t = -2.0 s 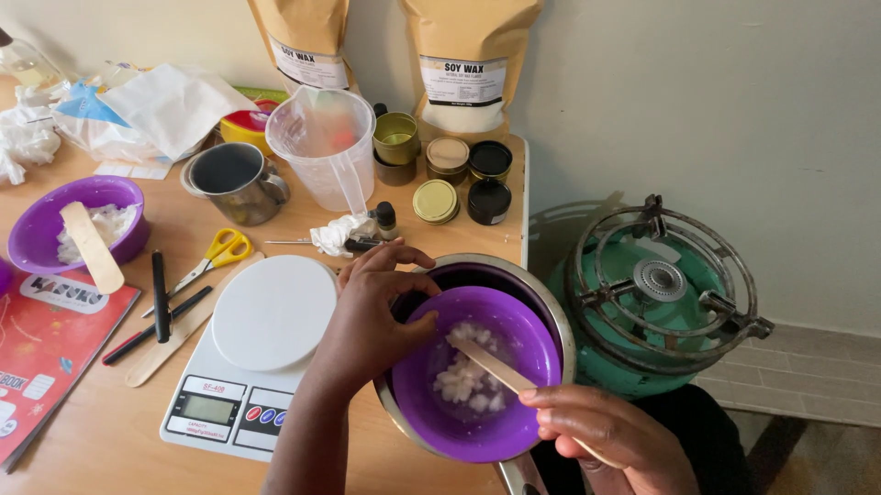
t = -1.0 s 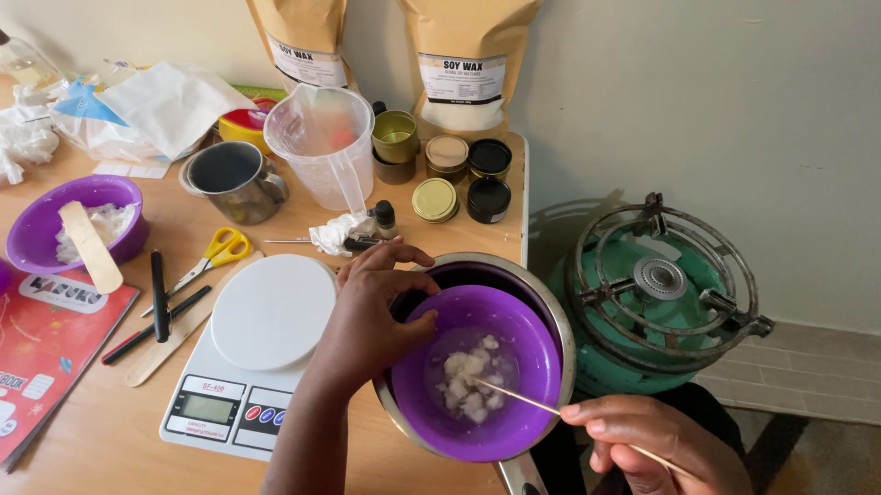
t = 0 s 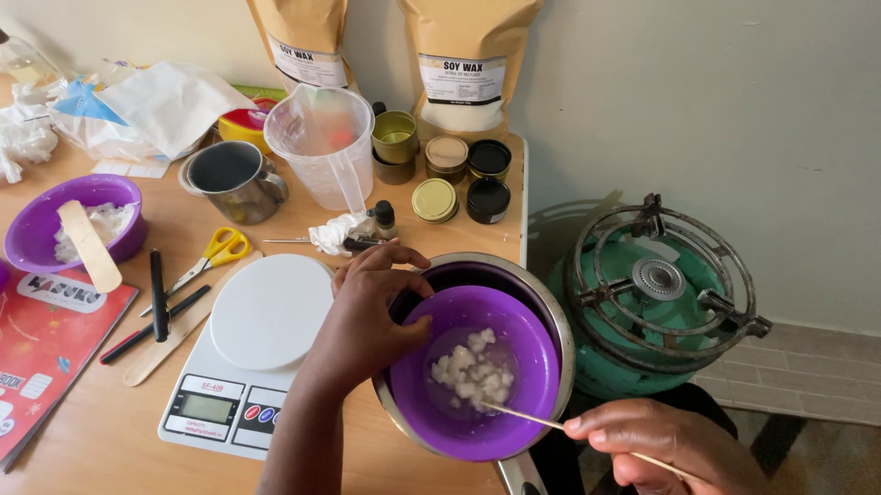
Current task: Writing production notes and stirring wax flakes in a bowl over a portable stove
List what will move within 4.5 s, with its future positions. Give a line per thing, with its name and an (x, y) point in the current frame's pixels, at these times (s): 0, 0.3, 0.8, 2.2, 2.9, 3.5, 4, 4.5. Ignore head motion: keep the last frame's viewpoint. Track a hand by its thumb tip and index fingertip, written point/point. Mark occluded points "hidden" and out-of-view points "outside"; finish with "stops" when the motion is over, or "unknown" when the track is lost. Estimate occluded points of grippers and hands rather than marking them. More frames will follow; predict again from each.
wooden stirring stick: (588, 436) (571, 410) (584, 394) (610, 400) (594, 396) (565, 417) (591, 422) (533, 423)
right hand: (628, 489)/(588, 434) (603, 489)/(568, 421) (632, 431)/(606, 407) (679, 407)/(640, 399) (623, 409)/(599, 414) (621, 411)/(587, 409) (633, 458)/(619, 451) (570, 455)/(543, 445)

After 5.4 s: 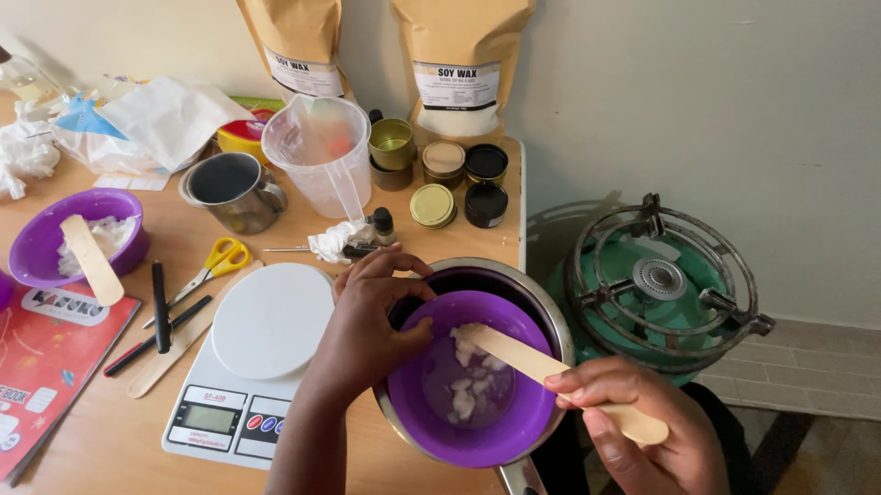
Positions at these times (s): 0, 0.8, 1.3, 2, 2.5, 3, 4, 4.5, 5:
wooden stirring stick: (562, 380) (568, 417) (543, 437) (564, 380) (529, 407) (602, 421) (574, 401) (557, 395) (567, 369)
right hand: (595, 414)/(571, 403) (615, 416)/(588, 412) (579, 451)/(539, 440) (609, 407)/(586, 387) (576, 424)/(556, 403) (648, 438)/(629, 420) (589, 419)/(583, 416) (593, 422)/(569, 398) (607, 383)/(593, 348)

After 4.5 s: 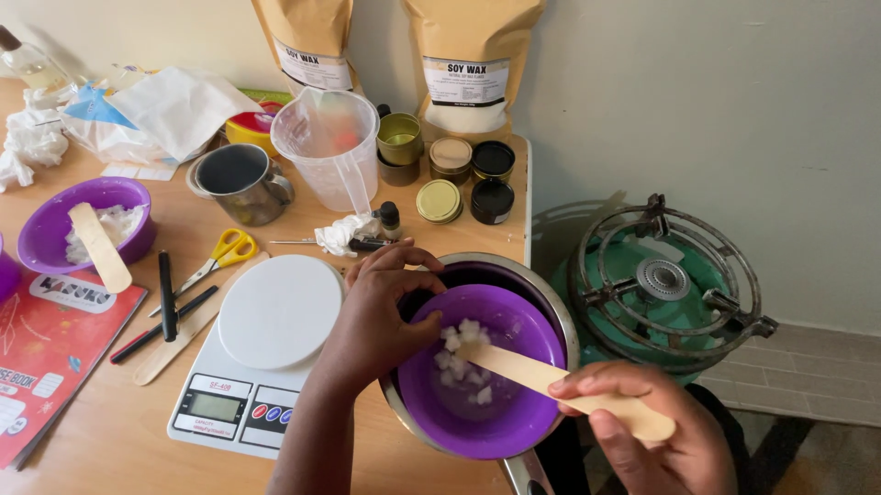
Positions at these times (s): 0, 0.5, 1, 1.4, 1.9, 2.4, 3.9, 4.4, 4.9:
wooden stirring stick: (566, 386) (576, 362) (548, 399) (607, 406) (599, 415) (560, 383) (537, 408) (591, 368) (539, 382)
right hand: (602, 413)/(578, 390) (616, 376)/(601, 341) (595, 414)/(565, 357) (655, 423)/(624, 346) (631, 422)/(615, 369) (582, 413)/(560, 385) (578, 433)/(554, 418) (647, 380)/(628, 377) (579, 397)/(560, 385)

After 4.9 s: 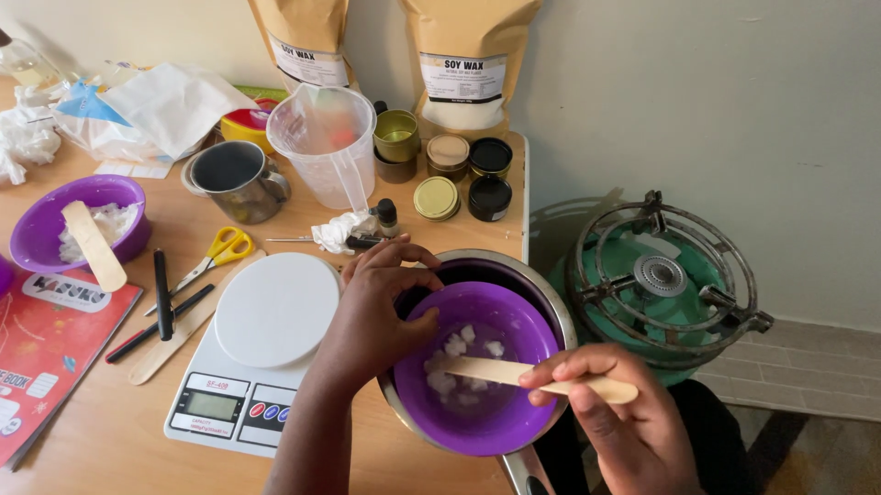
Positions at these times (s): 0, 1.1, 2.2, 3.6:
wooden stirring stick: (538, 378) (555, 395) (583, 412) (582, 376)
right hand: (578, 392)/(559, 381) (590, 436)/(570, 405) (627, 425)/(600, 398) (613, 407)/(603, 394)

